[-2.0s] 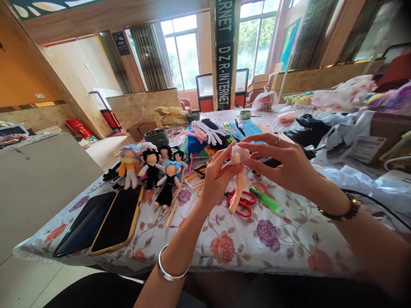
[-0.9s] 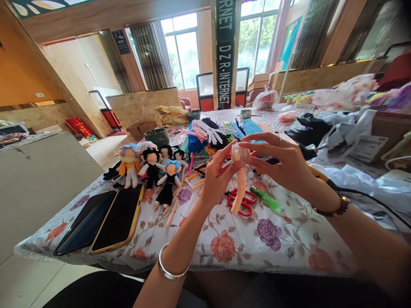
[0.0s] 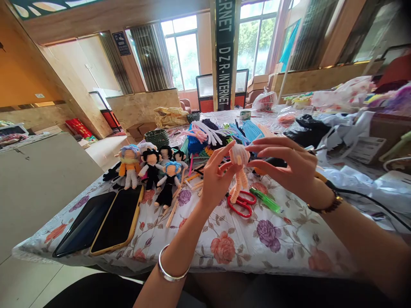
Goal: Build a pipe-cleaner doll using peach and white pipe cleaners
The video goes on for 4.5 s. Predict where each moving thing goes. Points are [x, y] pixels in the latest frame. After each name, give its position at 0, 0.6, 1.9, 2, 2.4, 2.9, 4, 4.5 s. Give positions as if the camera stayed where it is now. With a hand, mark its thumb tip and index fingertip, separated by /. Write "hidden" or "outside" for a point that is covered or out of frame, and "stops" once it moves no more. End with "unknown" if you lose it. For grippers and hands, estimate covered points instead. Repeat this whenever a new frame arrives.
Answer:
right hand: [252, 163]/[253, 159] [251, 164]/[252, 165] [252, 167]/[254, 170] [251, 167]/[254, 170] [249, 165]/[251, 165] [250, 156]/[243, 147] [248, 160]/[242, 152] [246, 161]/[240, 152]

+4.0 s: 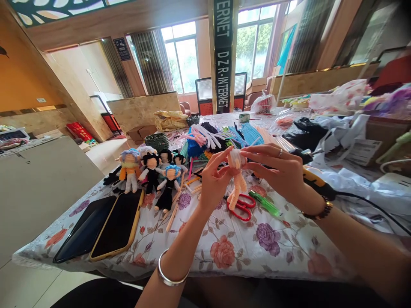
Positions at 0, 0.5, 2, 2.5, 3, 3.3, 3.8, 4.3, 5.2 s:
peach pipe-cleaner doll with white hair: [236, 170] [237, 170] [241, 169] [239, 165] [237, 160] [238, 158] [239, 160] [239, 161] [234, 160]
left hand: [241, 169]/[234, 148] [241, 170]/[234, 149] [240, 172]/[240, 154] [237, 171]/[237, 154] [237, 170]/[233, 150] [236, 169]/[235, 149] [236, 171]/[236, 152] [236, 172]/[237, 152] [233, 167]/[231, 150]
right hand: [246, 164]/[240, 157] [245, 166]/[238, 157] [247, 159]/[241, 141] [243, 161]/[235, 149] [241, 163]/[236, 148] [241, 164]/[236, 147] [240, 165]/[237, 147] [240, 165]/[235, 147] [237, 169]/[232, 148]

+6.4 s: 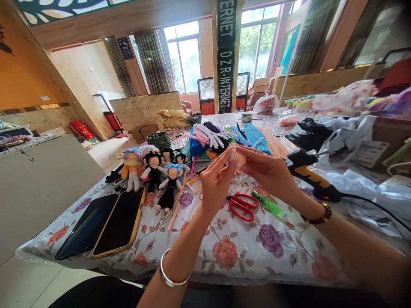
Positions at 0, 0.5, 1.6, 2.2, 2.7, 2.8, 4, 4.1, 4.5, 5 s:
left hand: [235, 163]/[233, 147] [232, 160]/[228, 146] [233, 160]/[231, 150] [234, 160]/[231, 151] [240, 165]/[230, 144] [242, 167]/[230, 144] [240, 171]/[246, 153] [240, 169]/[247, 152] [240, 170]/[246, 153] [238, 168]/[241, 149]
right hand: [242, 168]/[237, 148] [242, 169]/[237, 151] [244, 165]/[236, 154] [244, 164]/[236, 155] [240, 164]/[236, 151] [240, 166]/[236, 152] [246, 159]/[242, 150] [246, 160]/[242, 150] [247, 159]/[241, 150] [245, 161]/[240, 148]

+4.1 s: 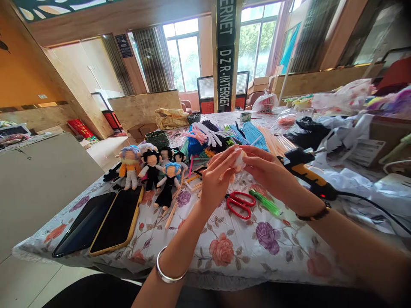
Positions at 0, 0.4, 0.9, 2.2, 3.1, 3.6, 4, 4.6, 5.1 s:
peach pipe-cleaner doll with white hair: [239, 163] [239, 162] [237, 162] [231, 163] [234, 170] [234, 167] [237, 162] [242, 163] [241, 164]
left hand: [236, 168]/[243, 150] [236, 168]/[243, 151] [234, 166]/[238, 147] [234, 161]/[228, 142] [235, 161]/[235, 150] [236, 163]/[237, 148] [237, 168]/[241, 148] [241, 167]/[243, 153] [243, 166]/[241, 151]
right hand: [243, 158]/[239, 148] [244, 157]/[238, 148] [241, 159]/[237, 146] [244, 155]/[233, 145] [239, 164]/[233, 152] [237, 166]/[239, 151] [233, 174]/[231, 150] [239, 169]/[235, 148] [241, 167]/[234, 148]

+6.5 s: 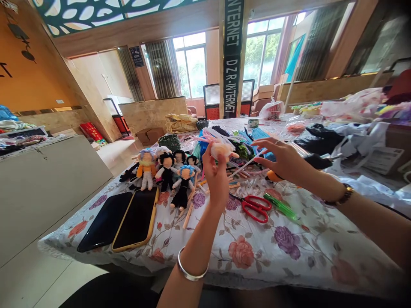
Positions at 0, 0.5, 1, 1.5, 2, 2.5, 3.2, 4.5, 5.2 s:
peach pipe-cleaner doll with white hair: [221, 151] [209, 155] [209, 154] [216, 152] [235, 152] [243, 156] [246, 154] stops
white pipe cleaner: [252, 160] [253, 156] [254, 154] [249, 149] [274, 165] [278, 157] [280, 151] stops
left hand: [223, 152]/[214, 142] [195, 156]/[200, 156] [194, 158]/[199, 156] [203, 151]/[203, 153] [226, 150]/[228, 144] [237, 152]/[241, 144] [247, 158]/[239, 140] [256, 161]/[239, 141] [255, 161]/[240, 140]

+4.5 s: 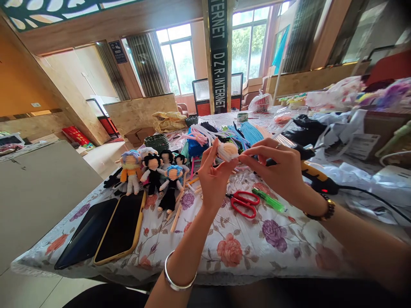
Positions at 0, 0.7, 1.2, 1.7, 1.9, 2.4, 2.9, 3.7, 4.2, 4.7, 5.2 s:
white pipe cleaner: [263, 147] [261, 148] [262, 148] [261, 150] [259, 156] [267, 154] [267, 156] [269, 158] [267, 158] [262, 159] [263, 158]
left hand: [237, 159]/[220, 139] [237, 159]/[220, 138] [238, 159]/[221, 139] [232, 157]/[220, 138] [226, 156]/[216, 137] [225, 155]/[217, 136] [221, 153]/[227, 148] [222, 153]/[225, 147] [225, 153]/[228, 150] [225, 153]/[231, 153] [224, 154]/[231, 153]
right hand: [242, 156]/[242, 158] [240, 158]/[242, 160] [240, 159]/[241, 161] [237, 160]/[239, 160] [240, 158]/[241, 158] [243, 157]/[246, 158] [246, 157]/[247, 158] [245, 158]/[248, 160] [242, 159]/[251, 162] stops

